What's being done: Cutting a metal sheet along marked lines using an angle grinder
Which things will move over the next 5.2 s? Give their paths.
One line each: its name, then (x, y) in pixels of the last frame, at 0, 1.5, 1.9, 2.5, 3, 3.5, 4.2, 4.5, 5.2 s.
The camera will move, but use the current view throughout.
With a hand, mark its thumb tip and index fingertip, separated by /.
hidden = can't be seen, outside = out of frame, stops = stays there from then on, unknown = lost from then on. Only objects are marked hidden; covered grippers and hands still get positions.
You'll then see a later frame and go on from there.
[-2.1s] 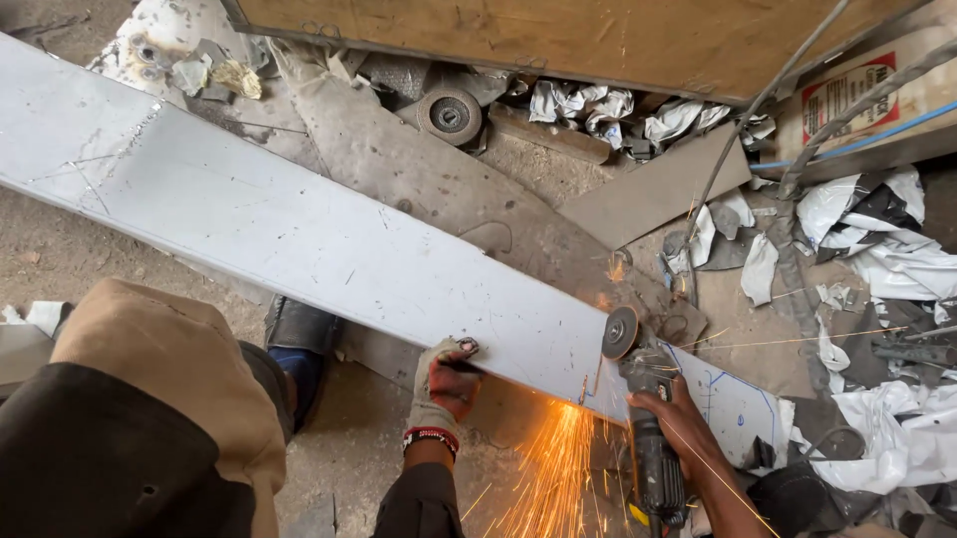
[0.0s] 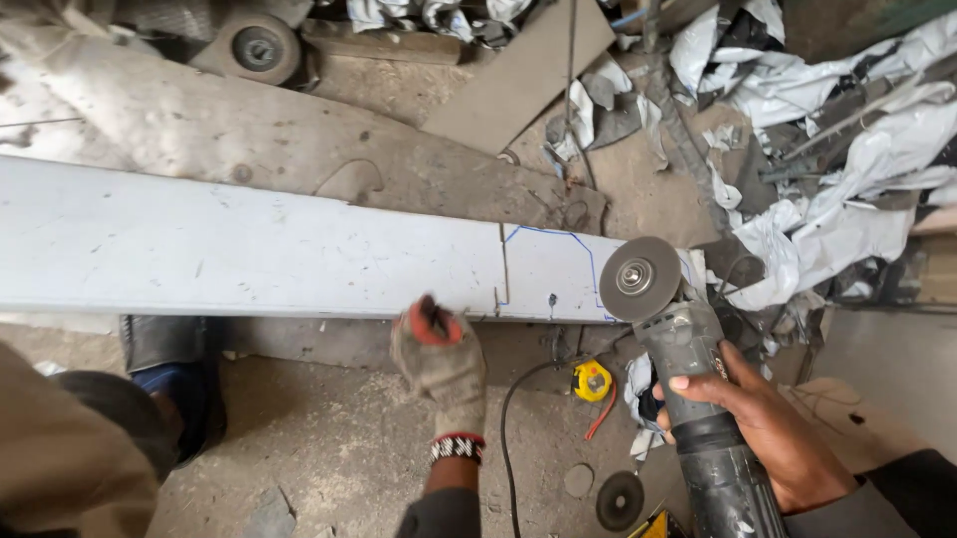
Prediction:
grey and black corded angle grinder: (694, 386) (648, 392) (650, 385) (648, 388) (670, 363) (656, 336) (647, 251) (547, 274) (369, 272)
long white metal sheet with blue markings: (307, 257) (392, 226) (379, 234) (387, 229) (361, 233) (348, 241) (219, 239) (176, 273) (148, 296)
left hand: (412, 317)/(390, 311) (456, 226)/(451, 196) (445, 220)/(436, 224) (388, 249)/(398, 264) (336, 253)/(331, 253) (331, 266)/(341, 258) (207, 258)/(201, 245) (145, 295)/(134, 284) (152, 306)/(140, 315)
right hand: (690, 386)/(671, 357) (629, 368)/(626, 353) (630, 355)/(628, 345) (622, 366)/(632, 336) (642, 381)/(639, 284) (644, 361)/(614, 272) (627, 273)/(618, 178) (525, 302)/(495, 215) (354, 309)/(317, 243)

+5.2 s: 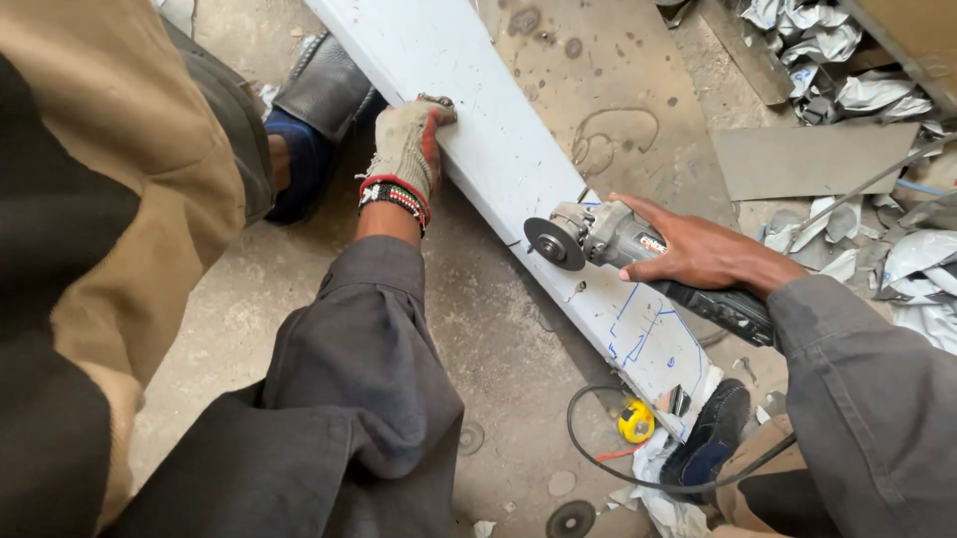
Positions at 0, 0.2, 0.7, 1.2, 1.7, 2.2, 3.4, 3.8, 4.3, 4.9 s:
grey and black corded angle grinder: (650, 262) (651, 255) (646, 251) (645, 250) (644, 238) (659, 245) (657, 244) (656, 243) (649, 244) (711, 265)
long white metal sheet with blue markings: (464, 105) (462, 101) (469, 96) (470, 94) (466, 96) (462, 94) (465, 96) (465, 96) (472, 106) (510, 110)
left hand: (463, 116)/(432, 108) (444, 112)/(436, 114) (453, 105)/(436, 114) (452, 103)/(434, 103) (450, 105)/(439, 111) (444, 105)/(428, 110) (447, 108)/(429, 108) (448, 107)/(430, 113) (457, 120)/(450, 119) (490, 115)/(477, 109)
right hand: (620, 279)/(620, 195) (629, 275)/(614, 191) (625, 272)/(612, 188) (626, 268)/(613, 187) (628, 261)/(624, 168) (641, 263)/(628, 184) (641, 267)/(622, 190) (642, 268)/(621, 189) (626, 262)/(617, 191) (685, 283)/(687, 193)

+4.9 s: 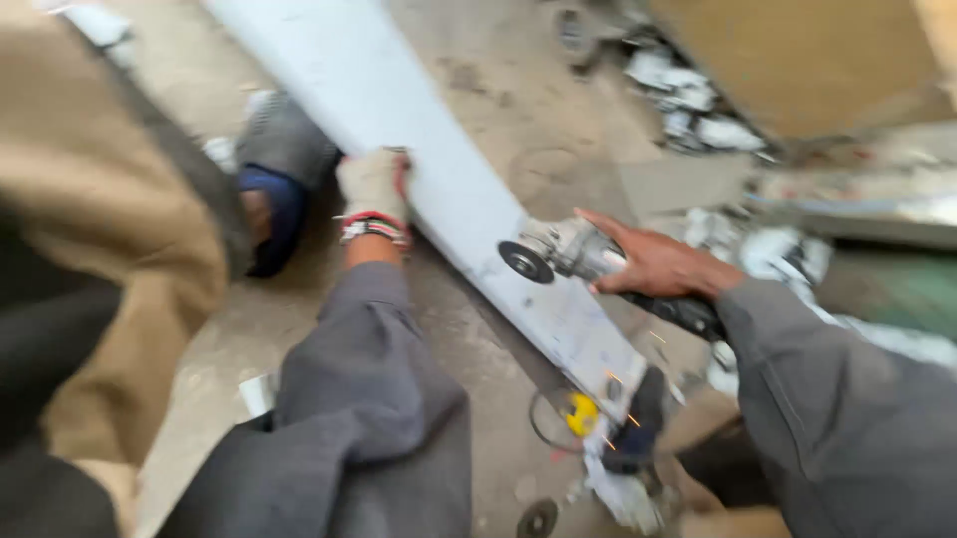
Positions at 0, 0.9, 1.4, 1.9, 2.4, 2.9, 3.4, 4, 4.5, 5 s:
grey and black corded angle grinder: (610, 272) (590, 277) (583, 284) (579, 277) (577, 272) (570, 271) stops
long white metal sheet with blue markings: (422, 152) (388, 148) (401, 165) (400, 164) (407, 167) (406, 160) stops
left hand: (404, 158)/(391, 153) (375, 159)/(353, 160) (387, 169)/(380, 170) (387, 172)/(369, 175) (395, 178)/(367, 179) (373, 156)/(357, 168) (392, 170)/(368, 174) (404, 157)/(362, 170) (389, 167)/(374, 167) (412, 161)/(362, 170)
right hand: (592, 290)/(582, 214) (567, 297)/(554, 228) (573, 302)/(550, 235) (568, 298)/(544, 226) (566, 293)/(543, 224) (551, 293)/(533, 226) stops

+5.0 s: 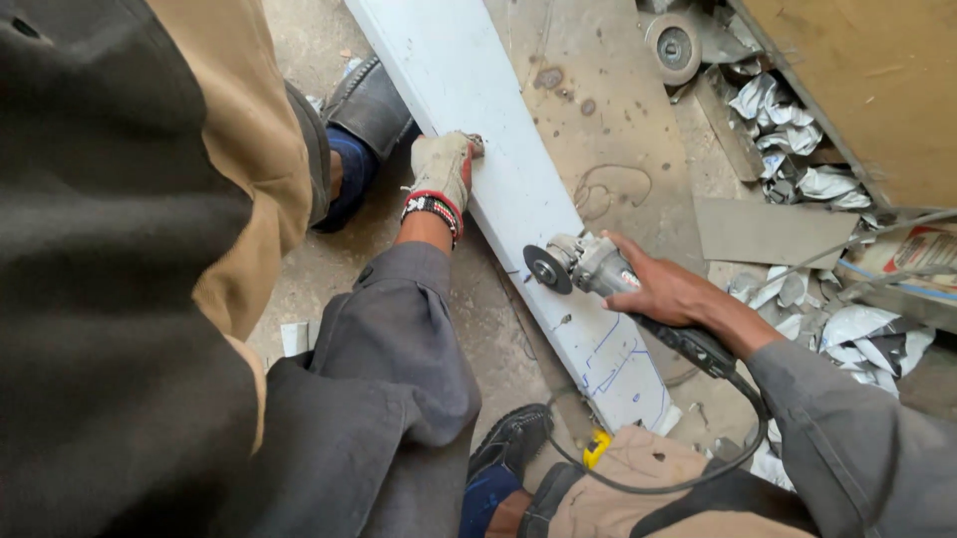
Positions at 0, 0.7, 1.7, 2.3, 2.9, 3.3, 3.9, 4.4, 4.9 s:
grey and black corded angle grinder: (628, 290) (642, 292) (665, 344) (623, 340) (616, 327) stops
long white metal sheet with blue markings: (489, 138) (488, 141) (501, 182) stops
left hand: (495, 144)/(444, 144) (489, 159)/(441, 146) (488, 187)/(464, 178) (472, 196)/(445, 189) (474, 195)/(455, 195) stops
right hand: (601, 305)/(605, 238) (610, 304)/(618, 231) (634, 353)/(656, 266) (599, 352)/(606, 270) (595, 338)/(599, 262) stops

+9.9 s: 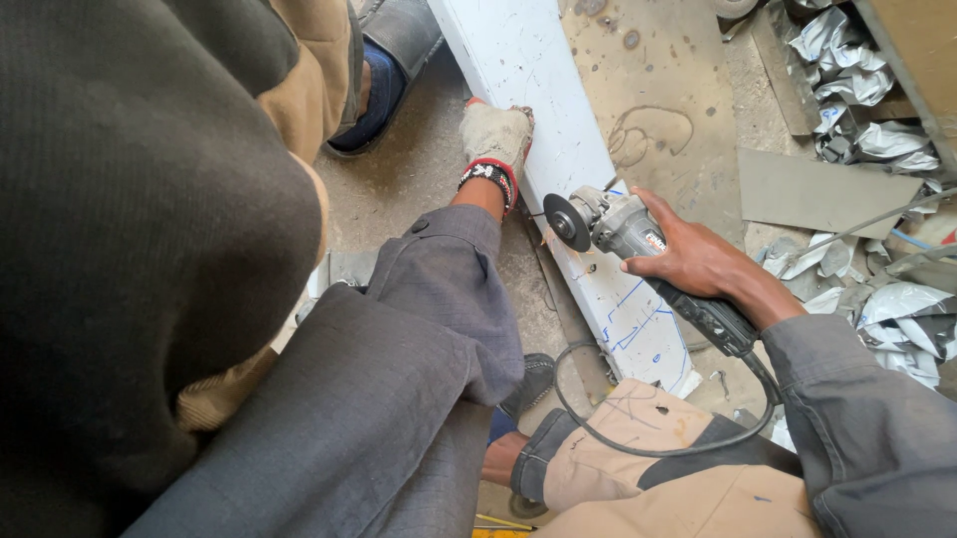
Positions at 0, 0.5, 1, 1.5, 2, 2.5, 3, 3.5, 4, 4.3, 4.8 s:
long white metal sheet with blue markings: (541, 114) (543, 113) (541, 113) (539, 116) (542, 115) (543, 112) (544, 113) (545, 111) (545, 104) (542, 103) (554, 99)

